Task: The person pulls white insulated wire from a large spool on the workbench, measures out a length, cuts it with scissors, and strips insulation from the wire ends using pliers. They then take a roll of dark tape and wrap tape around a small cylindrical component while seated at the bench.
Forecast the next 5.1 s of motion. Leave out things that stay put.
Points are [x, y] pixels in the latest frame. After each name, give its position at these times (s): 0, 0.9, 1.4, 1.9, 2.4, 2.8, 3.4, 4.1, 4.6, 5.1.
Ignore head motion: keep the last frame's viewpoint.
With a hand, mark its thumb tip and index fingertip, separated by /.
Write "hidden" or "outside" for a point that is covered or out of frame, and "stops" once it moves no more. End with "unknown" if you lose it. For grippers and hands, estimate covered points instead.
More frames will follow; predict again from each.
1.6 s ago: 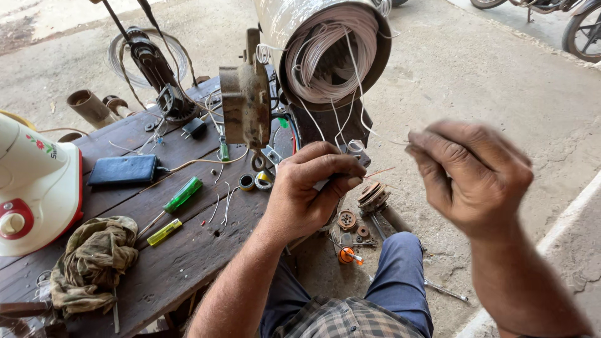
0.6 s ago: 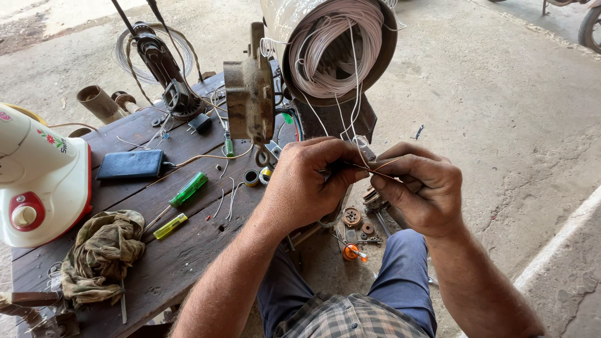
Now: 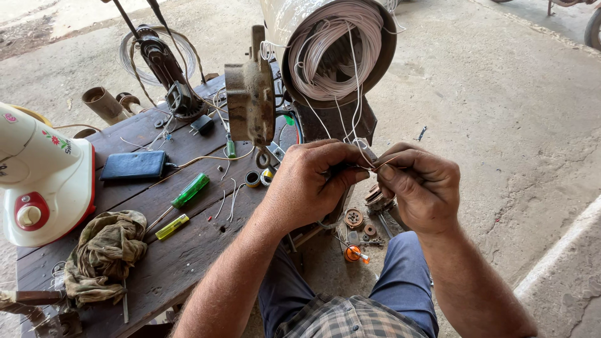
white insulated wire leads with copper ends: [355, 139] [356, 138] [356, 138] [360, 142] [377, 133] [362, 118] [362, 124] stops
left hand: [364, 175]/[362, 161] [366, 171]/[372, 159] [366, 175]/[356, 136] [361, 128]/[362, 92] [383, 115]/[372, 81] [378, 167]/[392, 147] [365, 170]/[385, 156] [372, 169]/[389, 156] [367, 169]/[386, 158] [360, 171]/[383, 161]
right hand: [388, 169]/[383, 164] [381, 177]/[381, 169] [384, 172]/[380, 169] [386, 171]/[387, 169] [398, 162]/[395, 162] [397, 161]/[398, 160] [387, 182]/[410, 153] [397, 171]/[390, 171] [395, 171]/[406, 162] [397, 177]/[408, 169]

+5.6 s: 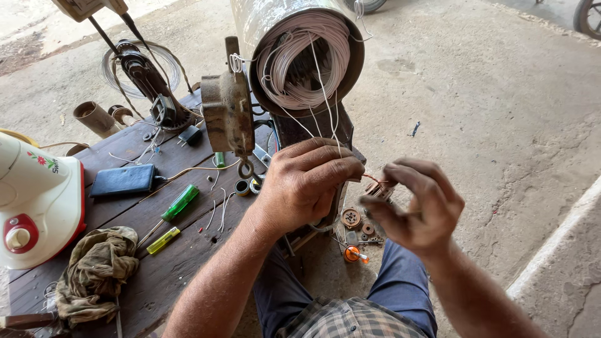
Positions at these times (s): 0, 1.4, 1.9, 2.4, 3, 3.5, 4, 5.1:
white insulated wire leads with copper ends: [334, 134] [343, 148] [345, 155] [334, 153] [336, 158] [343, 163] stops
dark-handled pliers: [334, 161] [334, 161] [384, 179] [413, 218] [400, 206] [381, 226] [390, 209] [379, 205]
left hand: [341, 179]/[357, 168] [345, 170]/[365, 159] [322, 148]/[342, 139] [344, 175]/[351, 163] [349, 181]/[357, 171] [348, 184]/[357, 181] [345, 185]/[354, 179] [351, 181]/[356, 178]
right hand: [373, 199]/[386, 172] [369, 132]/[362, 130] [378, 196]/[379, 199] [405, 250]/[395, 220] [394, 224]/[413, 204] [409, 256]/[386, 274] [385, 244]/[397, 218] [369, 245]/[403, 219]

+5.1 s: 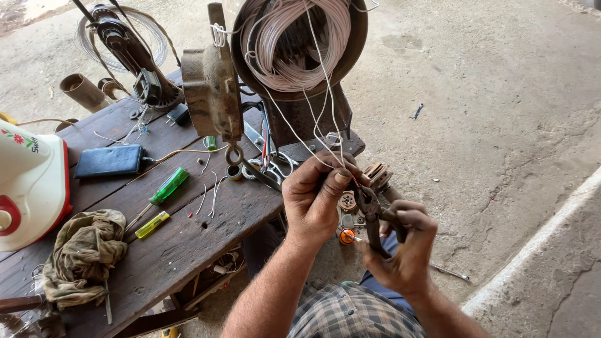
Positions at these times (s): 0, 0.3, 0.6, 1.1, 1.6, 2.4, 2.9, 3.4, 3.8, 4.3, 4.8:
dark-handled pliers: [375, 216] [388, 210] [387, 211] [372, 228] [394, 224] [395, 224] [379, 234] [389, 226] [373, 238] [384, 243] [377, 254]
left hand: [346, 174]/[352, 170] [344, 173]/[352, 170] [344, 175]/[352, 171] [343, 177]/[352, 173] [344, 174]/[351, 172] [344, 176]/[351, 173] [344, 176]/[351, 176] [347, 173]/[354, 169] [341, 170]/[351, 168] [315, 108]/[327, 99] [344, 158]/[351, 160]
right hand: [363, 239]/[400, 214] [370, 233]/[383, 220] [372, 236]/[390, 222] [371, 277]/[371, 207] [392, 251]/[395, 218] [381, 244]/[411, 224] [382, 283]/[379, 208] [383, 246]/[407, 230] [417, 259]/[384, 249] [425, 267]/[403, 264] [420, 268]/[398, 263]

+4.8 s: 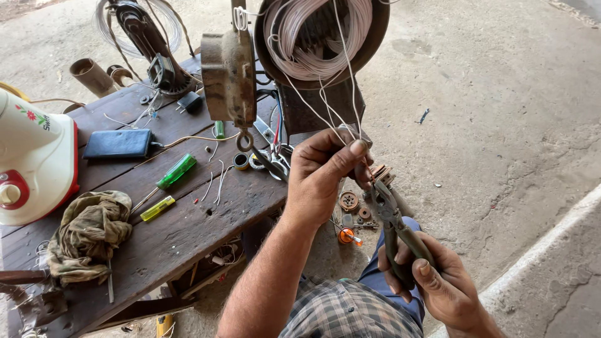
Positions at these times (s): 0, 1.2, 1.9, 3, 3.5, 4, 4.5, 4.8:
dark-handled pliers: [394, 225] [400, 184] [391, 177] [391, 176] [399, 192] [408, 195] [389, 220] [386, 225]
left hand: [356, 147]/[362, 150] [363, 155]/[365, 151] [360, 158]/[360, 156] [357, 159]/[355, 157] [363, 157]/[363, 156] [363, 157]/[363, 155] [364, 157]/[364, 154] [357, 154]/[362, 158]
right hand: [424, 260]/[401, 255] [379, 194]/[404, 170] [374, 167]/[396, 149] [373, 173]/[385, 163] [380, 199]/[400, 175] [398, 209]/[417, 196] [412, 239]/[393, 255] [410, 241]/[393, 263]

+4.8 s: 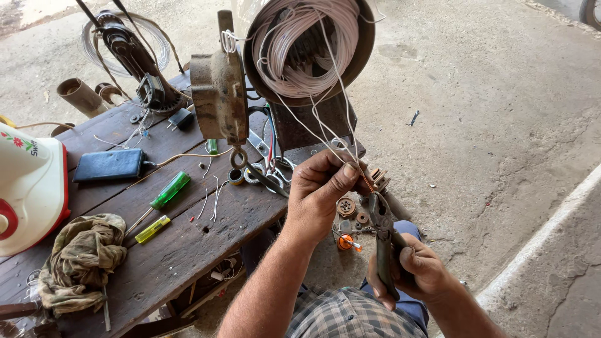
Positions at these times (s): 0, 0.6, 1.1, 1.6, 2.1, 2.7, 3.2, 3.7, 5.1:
dark-handled pliers: [385, 235] [370, 212] [373, 206] [405, 214] [394, 218] [374, 233] [306, 161] hidden [305, 164]
left hand: [352, 167]/[357, 171] [348, 171]/[352, 171] [348, 169]/[357, 166] [360, 172]/[367, 172] [359, 171]/[365, 172] [379, 196]/[383, 198] [374, 206]/[350, 195] [382, 189]/[343, 151] [213, 191]/[195, 171]
right hand: [410, 251]/[395, 273] [363, 220]/[369, 221] [362, 213]/[358, 203] [397, 237]/[412, 210] [391, 246]/[399, 229] [373, 242]/[367, 248] [319, 178]/[315, 164] [381, 139]/[383, 135] [368, 192]/[376, 165]

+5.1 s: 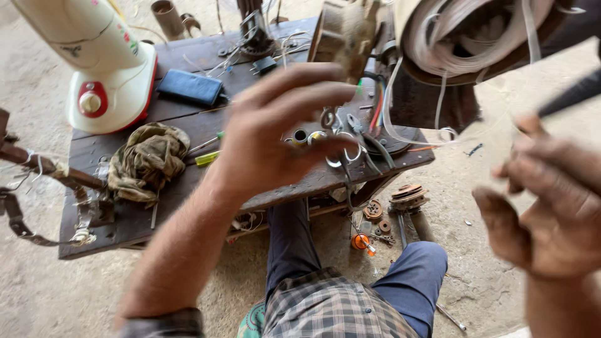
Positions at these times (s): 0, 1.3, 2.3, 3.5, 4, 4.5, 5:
dark gray tape roll: [317, 139] [302, 148] [300, 154] [252, 192] [325, 213] [379, 237] [390, 252]
left hand: [327, 131]/[321, 105] [311, 159]/[305, 150] [299, 166]/[297, 144] [230, 191]/[244, 191] [300, 203]/[316, 212] [365, 241]/[367, 242] [382, 272]/[377, 265]
right hand: [471, 188]/[498, 163] [377, 194]/[382, 184] [489, 247]/[485, 246] [394, 236]/[391, 231] [394, 236]/[393, 218] [383, 237]/[380, 219] [387, 252]/[387, 238]

